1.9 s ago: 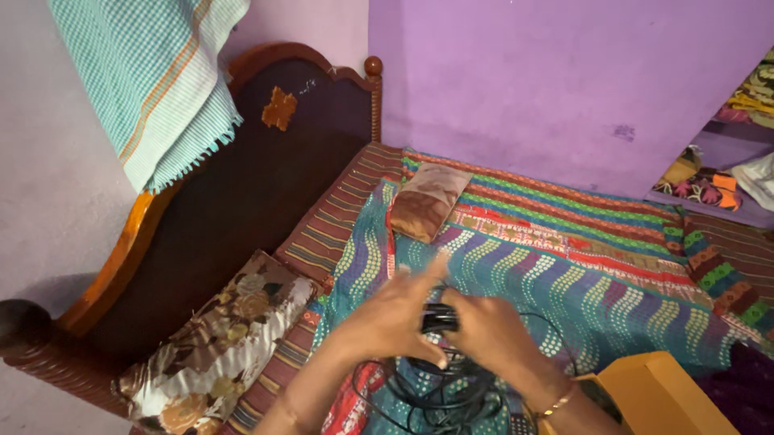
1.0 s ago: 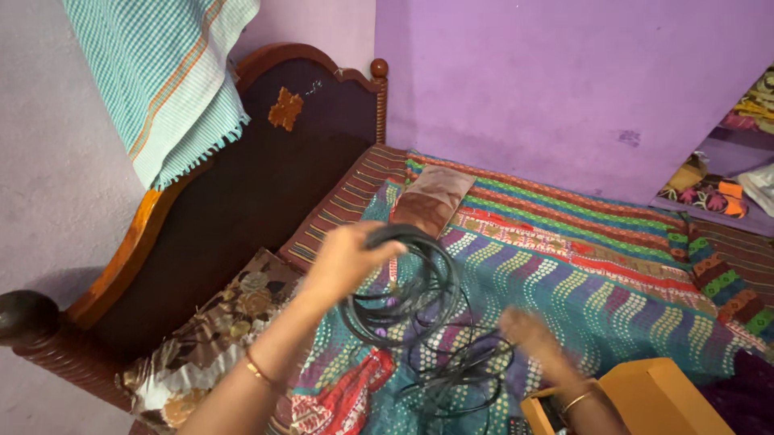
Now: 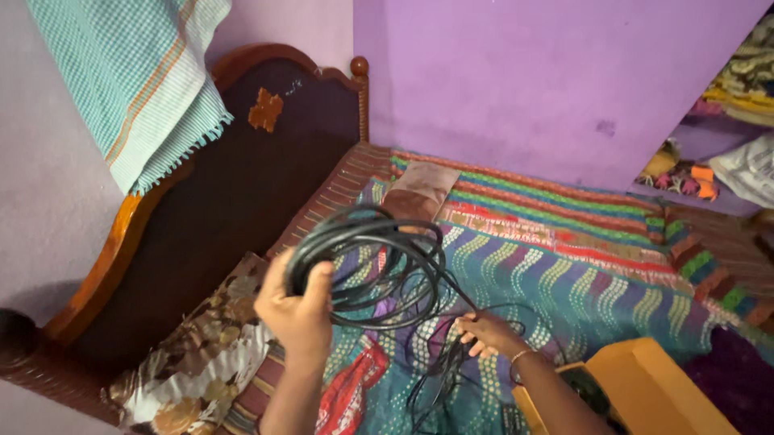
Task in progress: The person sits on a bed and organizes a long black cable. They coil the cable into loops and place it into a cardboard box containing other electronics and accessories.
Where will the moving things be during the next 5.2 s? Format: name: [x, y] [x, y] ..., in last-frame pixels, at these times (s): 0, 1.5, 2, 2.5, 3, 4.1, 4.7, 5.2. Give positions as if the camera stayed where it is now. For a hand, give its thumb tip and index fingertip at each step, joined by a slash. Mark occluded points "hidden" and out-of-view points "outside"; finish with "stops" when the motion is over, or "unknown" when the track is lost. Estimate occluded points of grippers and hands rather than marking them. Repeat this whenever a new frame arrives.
long black cable: [369, 271] [348, 270] [354, 276] [350, 277] [342, 276] [402, 288] [442, 274] [447, 311]
left hand: [326, 262]/[313, 249] [326, 258]/[308, 252] [334, 263]/[318, 256] [323, 265]/[310, 259] [318, 264]/[304, 257] [380, 263]/[379, 240] [409, 280]/[406, 258] [418, 328]/[390, 238]
right hand: [460, 320]/[461, 333] [520, 273]/[516, 286] [515, 295]/[519, 303] [568, 214]/[552, 220] [515, 278]/[511, 289] [487, 275]/[482, 272] [480, 298]/[490, 244] [467, 293]/[472, 273]

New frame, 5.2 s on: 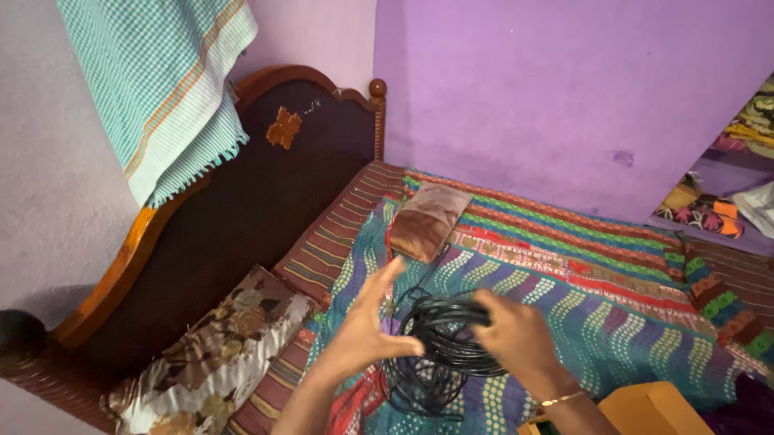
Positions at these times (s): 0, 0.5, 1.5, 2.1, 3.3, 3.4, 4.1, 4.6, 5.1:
long black cable: [450, 336] [440, 296] [427, 277] [442, 349] [446, 364] [460, 368] [503, 269] [453, 269] [421, 330]
left hand: [420, 353]/[396, 259] [412, 266]/[428, 238] [389, 271]/[385, 272] [438, 355]/[449, 235] [452, 335]/[446, 326] [451, 352]/[477, 335] [400, 293]/[382, 239] [435, 291]/[410, 213] [398, 302]/[393, 287]
right hand: [472, 319]/[478, 298] [474, 337]/[465, 287] [454, 356]/[463, 278] [451, 306]/[451, 277] [437, 321]/[448, 310] [439, 295]/[444, 281] [523, 262]/[538, 254] [470, 276]/[484, 248] [443, 312]/[464, 288]

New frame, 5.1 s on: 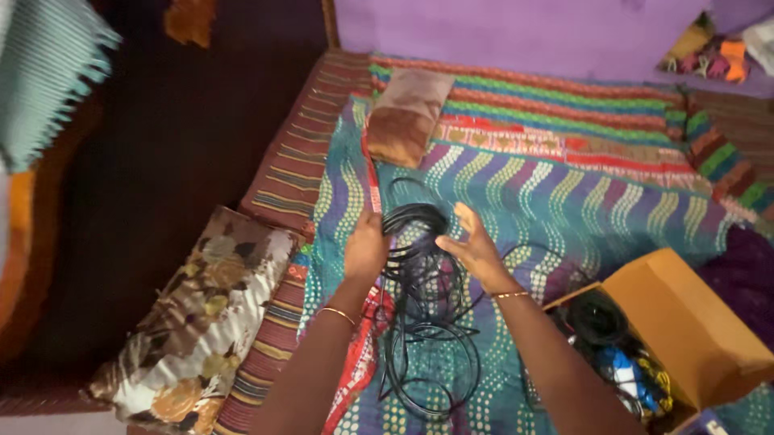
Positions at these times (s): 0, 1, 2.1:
orange cardboard box: [647, 344] [621, 323] [647, 306]
left hand: [387, 236]/[378, 220] [530, 280]/[525, 269] [568, 208]/[580, 227]
right hand: [440, 240]/[459, 207] [683, 389]/[679, 396] outside

